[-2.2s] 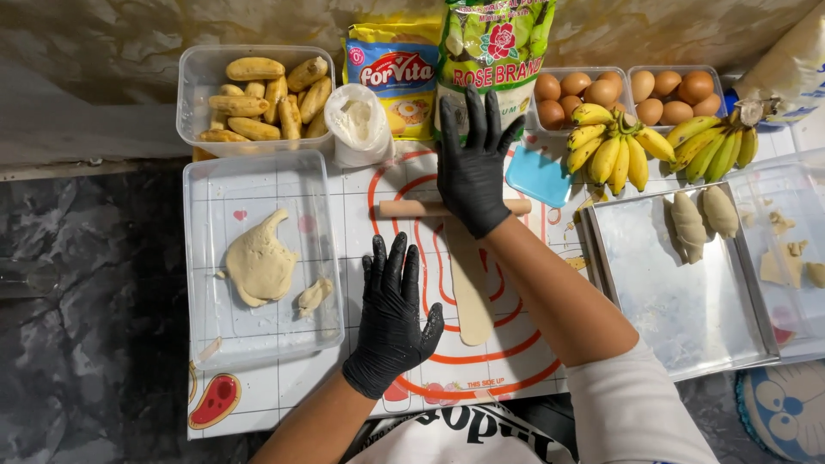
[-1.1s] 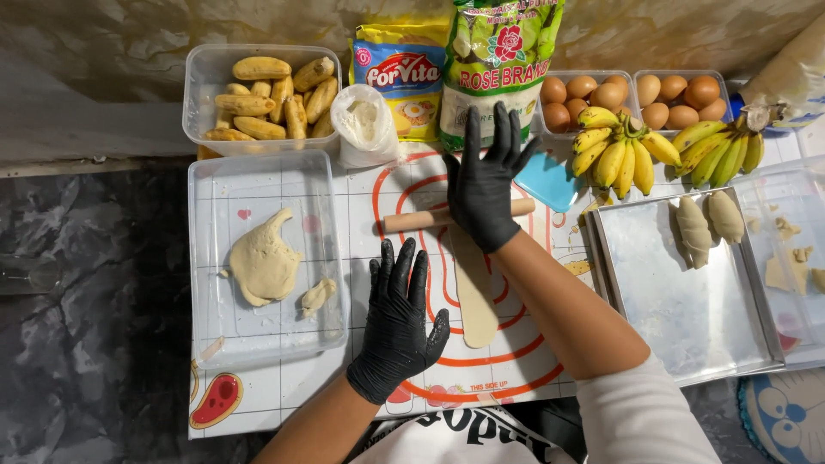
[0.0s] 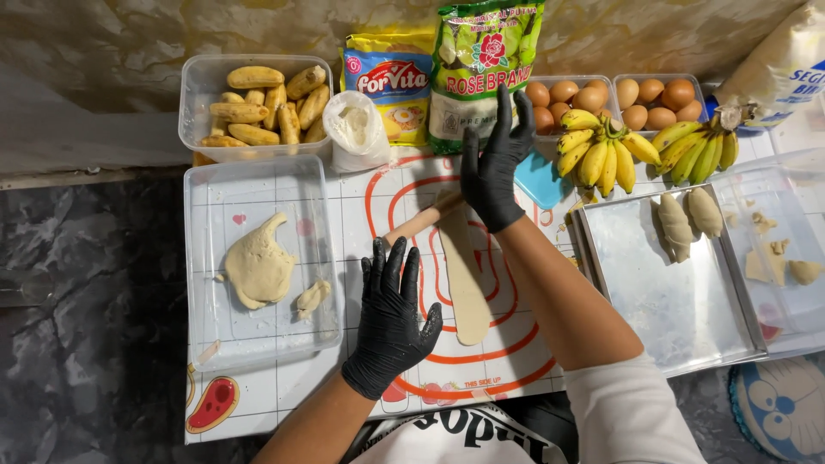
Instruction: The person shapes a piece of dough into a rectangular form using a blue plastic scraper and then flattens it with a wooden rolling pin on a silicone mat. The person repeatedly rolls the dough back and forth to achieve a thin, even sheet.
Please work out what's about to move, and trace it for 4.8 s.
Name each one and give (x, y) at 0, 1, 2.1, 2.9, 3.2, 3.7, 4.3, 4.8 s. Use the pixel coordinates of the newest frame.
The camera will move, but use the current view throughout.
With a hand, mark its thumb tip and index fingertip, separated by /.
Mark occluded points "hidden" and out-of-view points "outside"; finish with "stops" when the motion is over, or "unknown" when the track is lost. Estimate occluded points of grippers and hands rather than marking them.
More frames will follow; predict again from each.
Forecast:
wooden rolling pin: (449, 208) (460, 206) (449, 186) (464, 194) (466, 200) (460, 215) (463, 233) (465, 243)
left hand: (433, 305)/(414, 251) (456, 250)/(423, 201) (459, 249)/(452, 211) (477, 278)/(454, 228) (488, 295)/(462, 242) (441, 250)/(428, 202) (438, 280)/(430, 230) (440, 301)/(430, 247)
right hand: (472, 126)/(504, 90) (475, 222)/(476, 178) (459, 196)/(457, 183) (483, 205)/(471, 182) (483, 212)/(468, 191) (482, 223)/(475, 190) (482, 263)/(476, 217) (491, 279)/(481, 234)

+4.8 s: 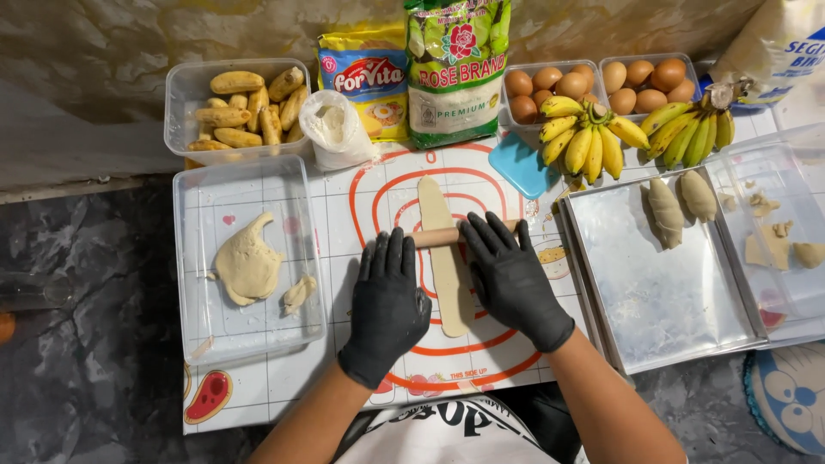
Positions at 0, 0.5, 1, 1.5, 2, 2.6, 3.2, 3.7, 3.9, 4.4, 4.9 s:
wooden rolling pin: (446, 236) (445, 247) (447, 251) (446, 257) (448, 256) (448, 257) (452, 275) (454, 286) (454, 289) (456, 296) (456, 302)
left hand: (422, 293)/(410, 241) (415, 298)/(408, 246) (416, 296)/(412, 244) (421, 300)/(409, 246) (425, 300)/(412, 243) (424, 288)/(409, 233) (426, 316)/(415, 260) (432, 337)/(423, 275) (433, 332)/(421, 273) (437, 338)/(422, 275) (442, 341)/(423, 280)
right hand: (474, 271)/(462, 227) (478, 281)/(464, 232) (481, 288)/(468, 237) (476, 293)/(469, 241) (475, 289)/(468, 238) (478, 285)/(470, 231) (486, 303)/(475, 250) (485, 322)/(479, 265) (487, 324)/(480, 267) (489, 324)/(484, 273) (491, 329)/(484, 276)

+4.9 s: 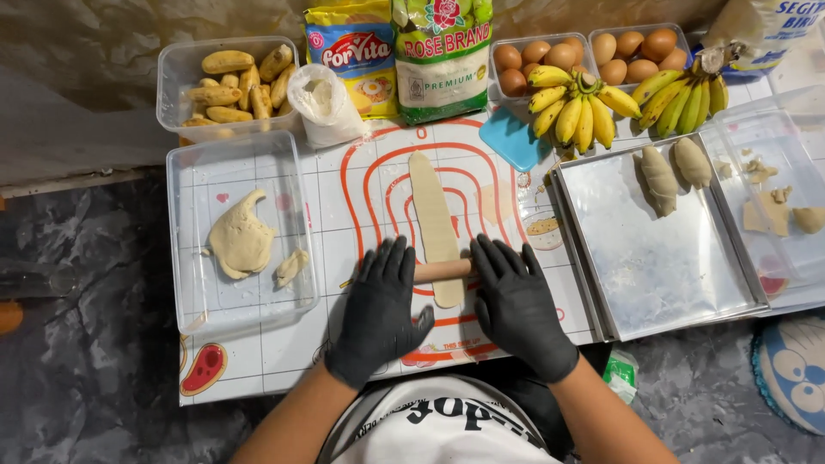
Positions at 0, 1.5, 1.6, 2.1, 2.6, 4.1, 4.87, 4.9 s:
wooden rolling pin: (445, 271) (450, 298) (450, 295) (450, 295) (449, 298) (442, 243) (426, 203) (426, 203)
left hand: (431, 309)/(410, 248) (419, 338)/(417, 286) (423, 327)/(416, 276) (427, 329)/(416, 276) (426, 329)/(416, 276) (385, 284)/(376, 241) (383, 289)/(365, 243) (381, 288)/(364, 243)
right hand: (481, 297)/(472, 243) (489, 330)/(477, 284) (489, 316)/(477, 278) (482, 308)/(477, 261) (481, 309)/(474, 264) (408, 241)/(408, 204) (393, 171)/(392, 117) (390, 166)/(390, 112)

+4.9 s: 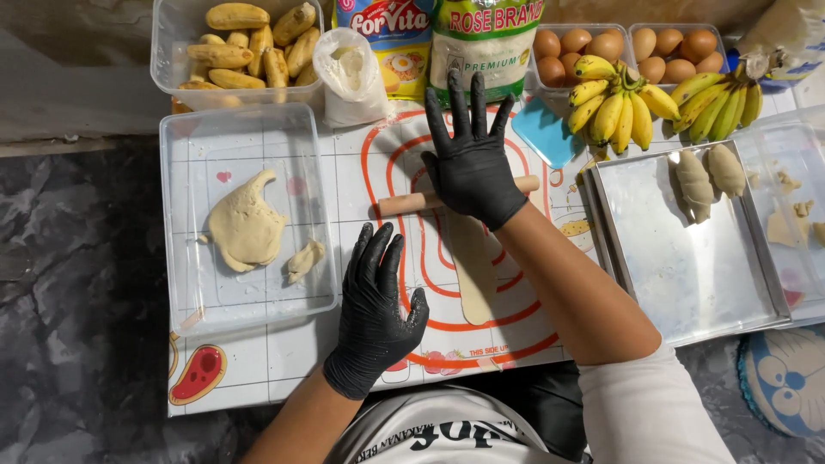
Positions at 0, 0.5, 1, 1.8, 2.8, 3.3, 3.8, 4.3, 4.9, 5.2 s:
wooden rolling pin: (458, 196) (455, 185) (457, 186) (452, 163) (456, 184) (478, 237) (482, 252) (480, 257) (479, 270) (471, 235)
left hand: (412, 289)/(399, 238) (417, 292)/(404, 241) (419, 294)/(408, 239) (418, 294)/(406, 237) (421, 291)/(412, 237) (433, 288)/(416, 237) (434, 288)/(412, 234) (432, 288)/(409, 235) stops
right hand: (420, 152)/(427, 91) (422, 134)/(433, 70) (425, 138)/(445, 78) (427, 83)/(422, 39) (455, 120)/(498, 71) (456, 254)/(484, 202) (448, 295)/(478, 228) (455, 305)/(474, 235) (463, 337)/(468, 266) (441, 255)/(450, 189)

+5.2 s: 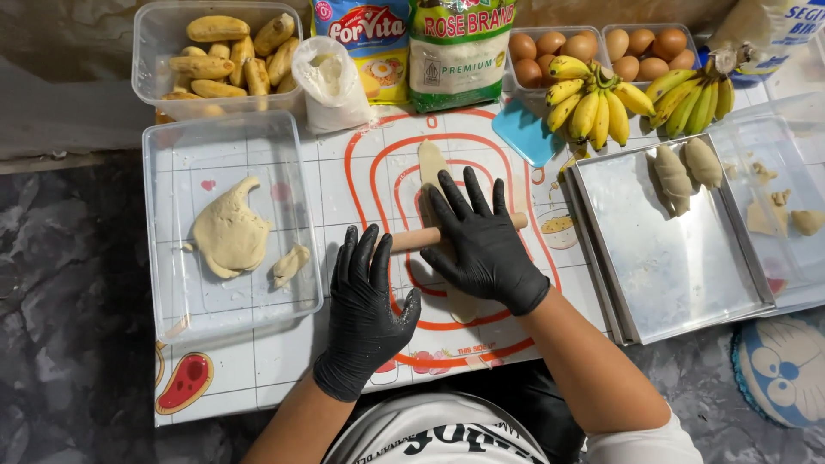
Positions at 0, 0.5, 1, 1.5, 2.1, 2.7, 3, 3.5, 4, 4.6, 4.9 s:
wooden rolling pin: (452, 233) (450, 227) (448, 227) (444, 225) (448, 228) (451, 237) (454, 256) (451, 230) (452, 232) (462, 262) (465, 264)
left hand: (413, 293)/(390, 237) (413, 290)/(389, 235) (412, 290)/(389, 235) (412, 293)/(387, 236) (404, 293)/(385, 238) (401, 296)/(391, 239) (402, 300)/(384, 239) (406, 298)/(389, 238) (408, 297)/(390, 239) (433, 299)/(419, 239) (419, 281)/(422, 256)
right hand: (423, 254)/(430, 189) (412, 237)/(422, 177) (405, 240)/(418, 177) (402, 231)/(418, 171) (408, 230)/(421, 173) (410, 246)/(431, 187) (414, 299)/(439, 224) (412, 235)/(435, 177) (421, 237)/(438, 180) (466, 271)/(450, 219) (502, 271)/(493, 242)

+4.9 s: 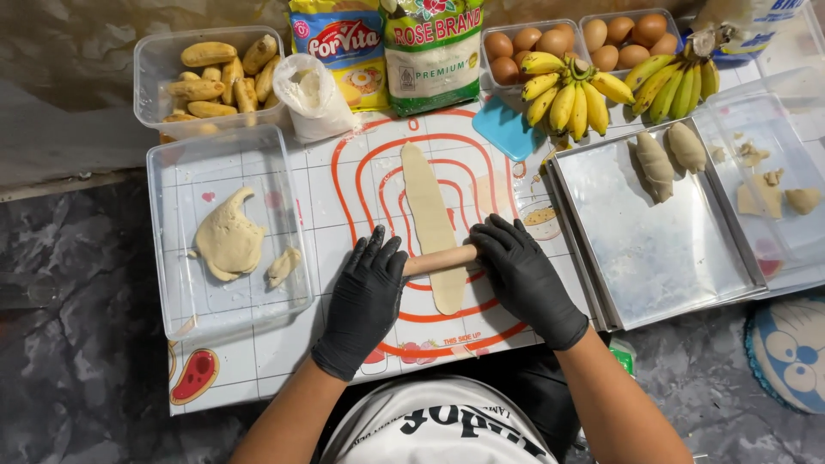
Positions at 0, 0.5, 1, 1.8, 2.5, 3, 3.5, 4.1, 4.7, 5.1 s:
wooden rolling pin: (446, 259) (445, 236) (442, 246) (447, 266) (444, 267) (444, 279) (446, 286) (443, 272) (442, 269) (445, 280)
left hand: (402, 276)/(404, 252) (417, 263)/(396, 212) (421, 292)/(397, 220) (423, 337)/(405, 257) (417, 318)/(401, 252) (419, 331)/(404, 261) (420, 342)/(409, 271) (421, 301)/(401, 231) (422, 288)/(395, 218) (426, 302)/(406, 234)
right hand: (482, 264)/(472, 237) (480, 247)/(466, 209) (472, 269)/(472, 212) (482, 309)/(478, 243) (475, 304)/(472, 237) (477, 316)/(474, 254) (480, 327)/(479, 262) (470, 289)/(472, 230) (468, 278)/(470, 219) (474, 296)/(475, 235)

